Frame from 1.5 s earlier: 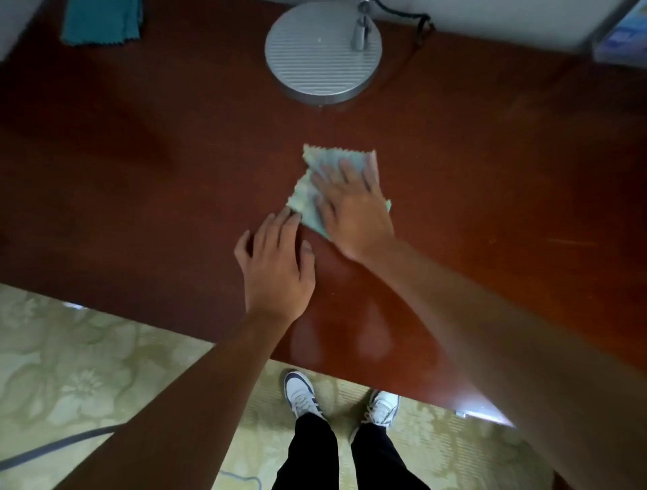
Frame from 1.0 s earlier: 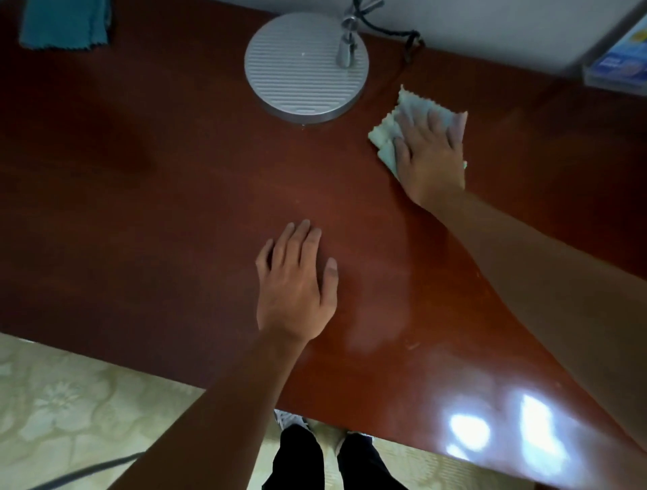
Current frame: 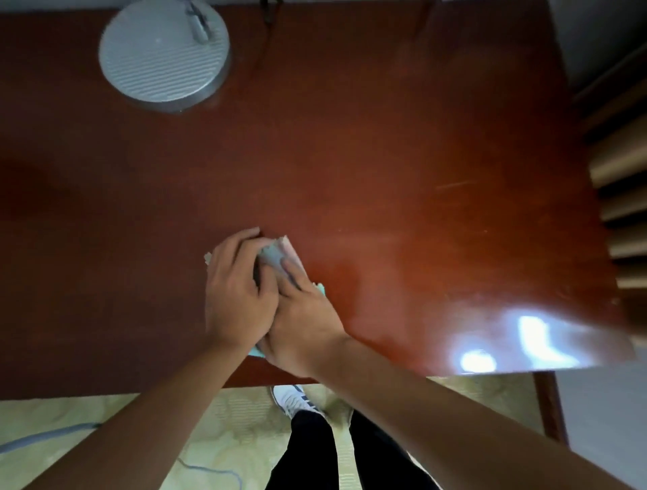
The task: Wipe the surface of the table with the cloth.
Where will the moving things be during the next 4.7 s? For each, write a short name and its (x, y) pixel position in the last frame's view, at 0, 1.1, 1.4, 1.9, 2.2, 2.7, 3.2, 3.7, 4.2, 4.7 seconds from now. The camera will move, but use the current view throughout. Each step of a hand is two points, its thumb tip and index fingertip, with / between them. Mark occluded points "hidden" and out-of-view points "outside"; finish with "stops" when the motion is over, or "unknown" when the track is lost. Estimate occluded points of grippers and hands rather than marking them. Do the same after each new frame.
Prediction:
pale pastel cloth: (269, 283) (530, 120) (490, 186) (465, 97) (477, 294) (571, 288) (575, 291) (426, 265) (149, 269) outside
left hand: (257, 264)/(266, 245) (436, 222)/(428, 196) (436, 222)/(427, 196) (438, 220)/(428, 196) (441, 218)/(431, 200) (450, 235)/(435, 207) (447, 238)/(435, 207) (312, 281)/(310, 254) (17, 313)/(16, 287) outside
right hand: (256, 325)/(250, 284) (512, 127)/(511, 104) (477, 202)/(464, 173) (450, 108)/(447, 82) (454, 315)/(449, 274) (548, 291)/(553, 260) (553, 294)/(562, 264) (399, 278)/(405, 242) (124, 289)/(130, 251) outside

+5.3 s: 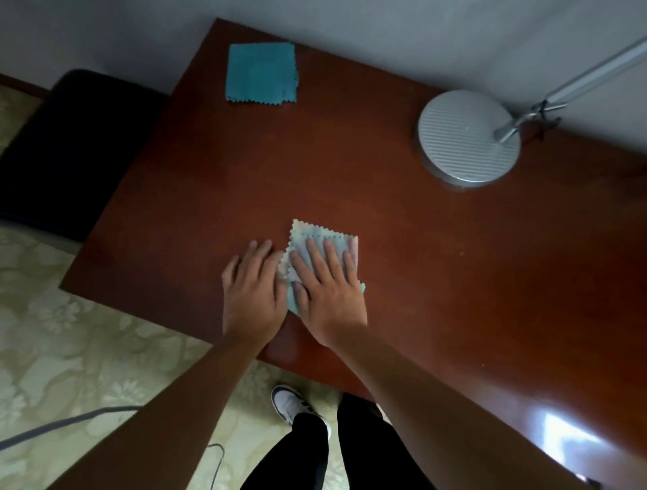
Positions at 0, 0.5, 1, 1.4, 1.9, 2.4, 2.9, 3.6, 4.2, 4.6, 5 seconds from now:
pale pastel cloth: (321, 267) (544, 222) (425, 289) (431, 284) (433, 284) (356, 279) (279, 205) (335, 235) (379, 265) (356, 234) (331, 160)
left hand: (277, 274)/(275, 254) (389, 269)/(387, 245) (384, 270)/(382, 238) (384, 308)/(384, 275) (376, 324)/(377, 285) (325, 305)/(325, 271) (236, 241)/(239, 236) (293, 275)/(302, 250) (342, 292)/(350, 269) (293, 252)/(304, 231) (248, 132)/(256, 101)
right hand: (299, 282)/(300, 252) (525, 220)/(536, 201) (411, 305)/(403, 275) (414, 299)/(410, 268) (415, 299)/(412, 267) (331, 300)/(321, 265) (252, 218)/(256, 186) (315, 260)/(327, 227) (361, 298)/(372, 263) (335, 266)/(350, 231) (318, 191)/(326, 157)

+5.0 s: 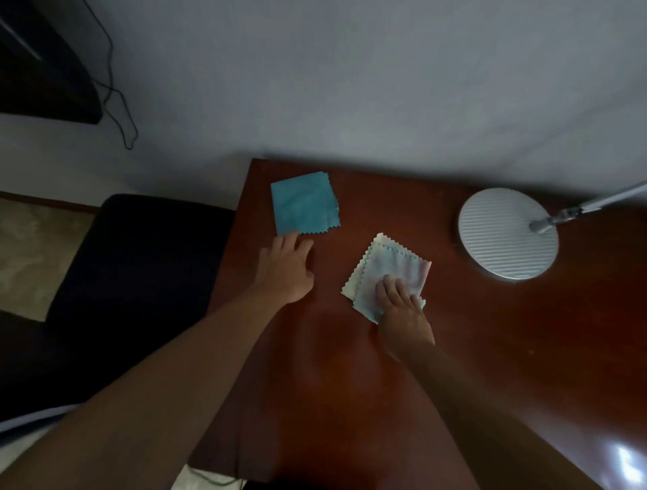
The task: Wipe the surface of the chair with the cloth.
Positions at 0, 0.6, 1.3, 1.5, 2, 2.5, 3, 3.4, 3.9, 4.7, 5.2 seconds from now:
pale pastel cloth: (387, 278) (375, 229) (371, 256) stops
teal cloth: (304, 203) (305, 219) (265, 346) (222, 406) outside outside outside outside outside outside outside
black swivel chair: (101, 323) (101, 323) (101, 323) (101, 323) (101, 323) (101, 323) (117, 325) (128, 326) (149, 335) (123, 251) (170, 241)
left hand: (309, 269)/(310, 236) (301, 246)/(312, 229) (245, 358)/(253, 352) (198, 454)/(206, 426) outside outside outside outside outside outside outside
right hand: (382, 310)/(382, 276) (365, 258)/(370, 229) (285, 355)/(275, 359) (228, 406)/(200, 412) outside outside outside outside outside outside outside

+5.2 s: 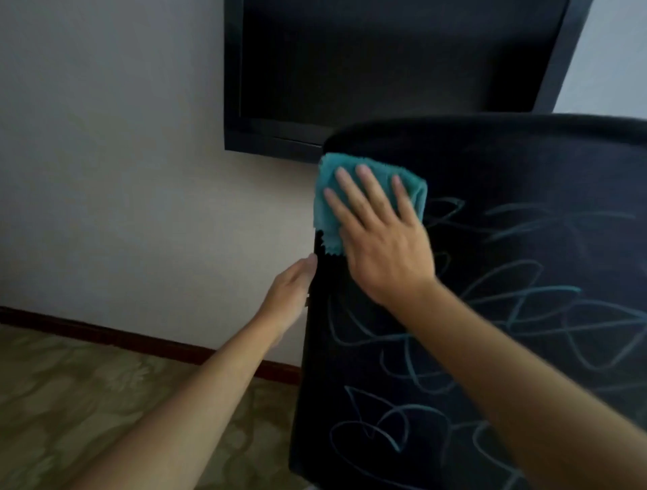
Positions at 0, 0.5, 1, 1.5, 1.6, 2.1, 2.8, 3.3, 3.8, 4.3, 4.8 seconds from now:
teal cloth: (368, 200) (365, 227) (384, 264) (412, 314) (456, 230) (488, 240) (592, 213) (632, 199) outside outside outside
black swivel chair: (485, 313) (465, 295) (473, 306) (491, 315) (495, 313) (501, 312) (495, 306) (488, 301) (502, 293) (510, 287) (525, 287)
left hand: (315, 255)/(335, 264) (310, 258)/(324, 269) (311, 257)/(326, 261) (362, 222)/(323, 196) (363, 223)/(323, 197) (383, 222)/(344, 175) (568, 188)/(611, 112) (603, 190)/(620, 110) outside outside outside
right hand: (344, 227)/(334, 180) (344, 250)/(338, 201) (373, 285)/(359, 238) (415, 340)/(387, 289) (442, 255)/(429, 201) (473, 266)/(464, 211) (545, 239)/(561, 186) (586, 229)/(614, 175) outside outside outside

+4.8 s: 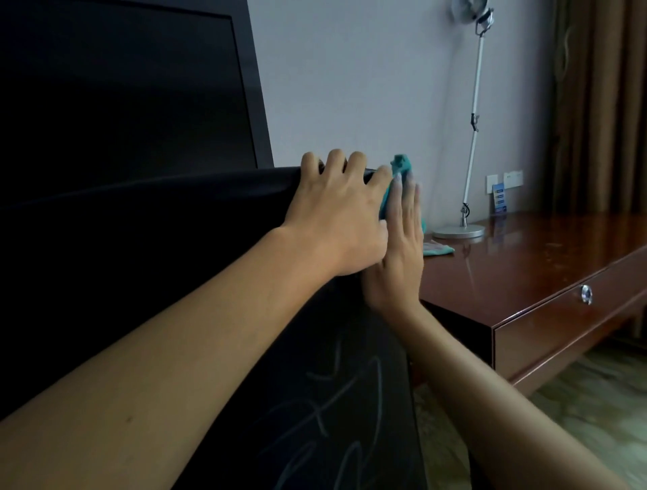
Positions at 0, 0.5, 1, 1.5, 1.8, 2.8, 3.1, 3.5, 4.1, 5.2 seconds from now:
teal cloth: (400, 192) (371, 273) (338, 367) (268, 419) (237, 469) (45, 433) outside outside outside (262, 452)
black swivel chair: (233, 338) (206, 367) (206, 367) (206, 367) (206, 367) (167, 388) (193, 369) (163, 382) (203, 392) (244, 379)
left hand: (384, 211)/(384, 161) (341, 291)/(352, 265) (291, 445)/(300, 438) outside/(225, 466) outside outside outside outside outside outside/(235, 467)
right hand: (375, 220)/(403, 176) (320, 299)/(329, 251) (323, 384)/(310, 346) (254, 446)/(223, 410) outside/(195, 473) (17, 484)/(0, 424) outside outside outside (252, 486)/(240, 446)

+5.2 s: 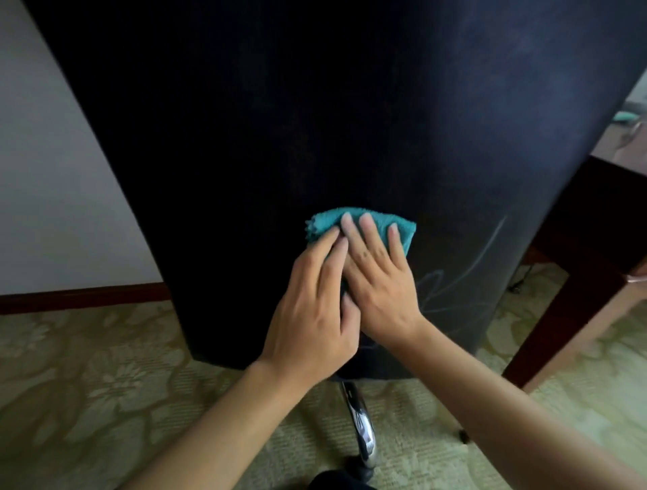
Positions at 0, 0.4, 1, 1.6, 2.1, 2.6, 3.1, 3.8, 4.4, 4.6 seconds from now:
teal cloth: (361, 237) (389, 318) (441, 313) (488, 296) (527, 245) (462, 333) (431, 339) (398, 351) (425, 348) (418, 348)
black swivel chair: (339, 162) (339, 162) (339, 162) (339, 162) (339, 162) (339, 162) (335, 212) (341, 213) (349, 220) (349, 218)
left hand: (343, 288)/(337, 238) (364, 334)/(377, 320) (417, 319)/(428, 306) (482, 301)/(480, 301) (522, 249)/(522, 238) (391, 360)/(404, 355) (220, 392)/(191, 375) (238, 391)/(231, 367) (247, 398)/(237, 373) (260, 400)/(248, 378)
right hand: (344, 263)/(343, 224) (384, 340)/(372, 307) (411, 337)/(422, 301) (442, 319)/(459, 289) (482, 260)/(518, 234) (449, 354)/(486, 334) (418, 359)/(454, 332) (389, 362)/(415, 357) (432, 345)/(438, 343) (424, 352)/(436, 351)

